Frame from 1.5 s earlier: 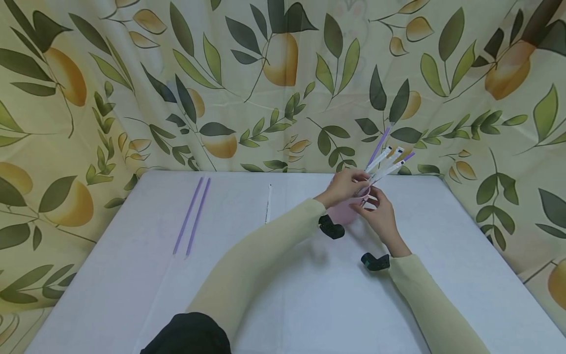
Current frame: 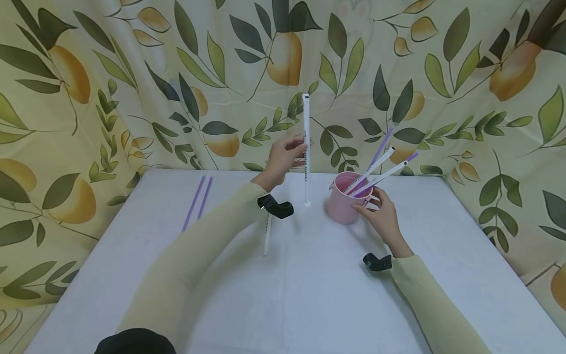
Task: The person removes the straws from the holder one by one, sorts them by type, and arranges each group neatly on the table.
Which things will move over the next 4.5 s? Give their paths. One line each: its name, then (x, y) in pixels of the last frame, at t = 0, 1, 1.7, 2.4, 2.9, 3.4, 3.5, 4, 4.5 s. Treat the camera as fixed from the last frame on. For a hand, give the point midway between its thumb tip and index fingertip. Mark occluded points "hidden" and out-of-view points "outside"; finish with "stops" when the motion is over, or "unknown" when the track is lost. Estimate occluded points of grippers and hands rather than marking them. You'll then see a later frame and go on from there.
white paper-wrapped straw: (307, 149) (259, 211) (262, 217) stops
left hand: (317, 143) (270, 199) (273, 207) (273, 207) (273, 207) (271, 205) (270, 204) (271, 183) (304, 163)

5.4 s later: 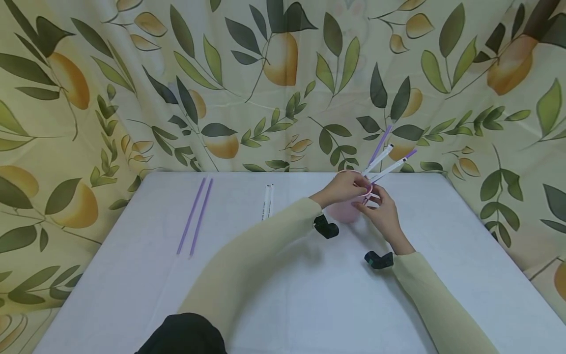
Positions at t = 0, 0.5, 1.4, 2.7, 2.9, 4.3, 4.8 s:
purple straw: (383, 175) (377, 174) (375, 174) (323, 133) (313, 131) (255, 185) (224, 192)
left hand: (377, 188) (376, 190) (379, 188) (339, 138) (328, 135) (270, 182) (240, 187)

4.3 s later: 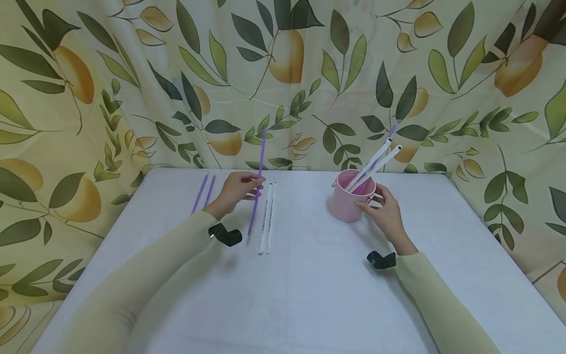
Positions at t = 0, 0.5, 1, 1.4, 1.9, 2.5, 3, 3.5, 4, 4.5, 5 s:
purple straw: (258, 183) (228, 189) (197, 196) (183, 201) (181, 206) (181, 210) stops
left hand: (274, 180) (243, 185) (214, 189) (201, 192) (195, 199) (197, 205) (194, 203) (194, 203) (195, 204) (195, 204) (189, 192)

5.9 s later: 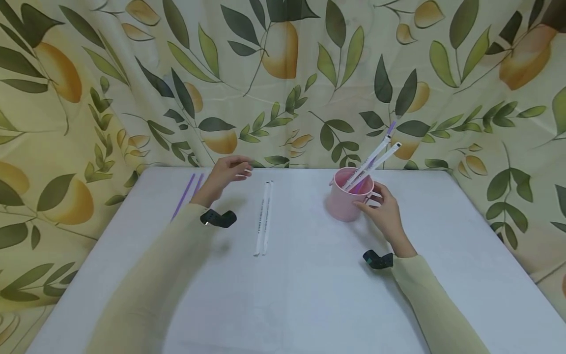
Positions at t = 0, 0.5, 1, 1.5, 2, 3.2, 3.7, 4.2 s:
purple straw: (371, 159) (371, 159) (371, 159) (371, 159) (365, 161) (385, 175) (382, 164) (360, 134)
left hand: (261, 163) (319, 160) (369, 172) (382, 180) (375, 175) (380, 186) (382, 179) (371, 149)

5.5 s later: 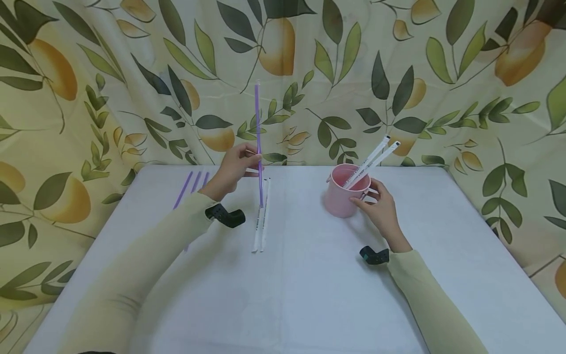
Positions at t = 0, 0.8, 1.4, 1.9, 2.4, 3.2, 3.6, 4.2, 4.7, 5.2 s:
purple straw: (259, 146) (188, 164) (162, 182) (165, 199) (165, 204) (166, 206) stops
left hand: (270, 155) (200, 167) (174, 183) (175, 200) (176, 204) (178, 204) (177, 204) (174, 196) (189, 181) (217, 172)

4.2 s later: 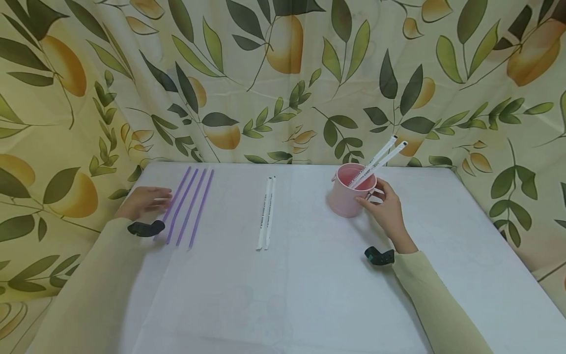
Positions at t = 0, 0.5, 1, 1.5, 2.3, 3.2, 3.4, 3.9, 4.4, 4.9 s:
white paper-wrapped straw: (378, 165) (378, 165) (378, 165) (378, 165) (378, 165) (378, 165) (379, 166) (382, 174) (378, 182) (376, 172)
left hand: (180, 193) (195, 179) (223, 170) (255, 168) (322, 170) (381, 170) (384, 169) (385, 172) (386, 184) (387, 181)

